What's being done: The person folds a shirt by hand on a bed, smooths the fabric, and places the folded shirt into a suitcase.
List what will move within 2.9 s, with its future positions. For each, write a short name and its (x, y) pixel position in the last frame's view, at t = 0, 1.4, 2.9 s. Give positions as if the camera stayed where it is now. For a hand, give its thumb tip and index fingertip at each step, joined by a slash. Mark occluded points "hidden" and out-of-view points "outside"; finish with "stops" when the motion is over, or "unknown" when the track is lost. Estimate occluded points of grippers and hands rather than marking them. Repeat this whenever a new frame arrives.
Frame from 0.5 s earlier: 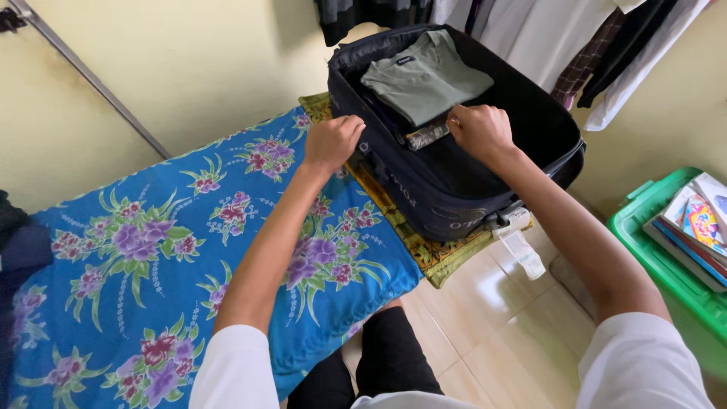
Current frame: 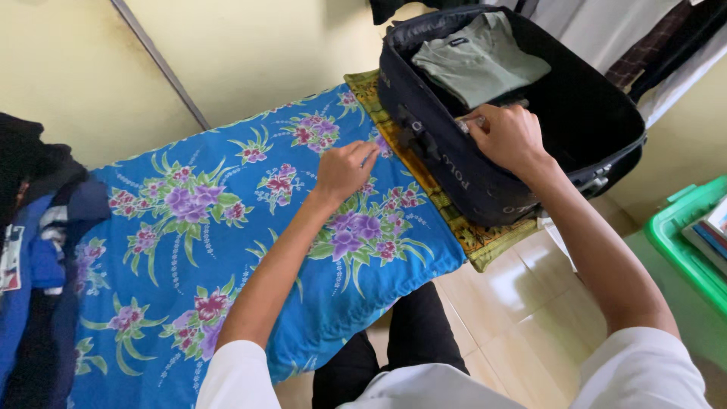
left hand: (377, 151)/(374, 149) (290, 234)/(289, 230) (294, 293)/(293, 286)
right hand: (470, 126)/(473, 122) (344, 206)/(343, 200) (344, 253)/(341, 242)

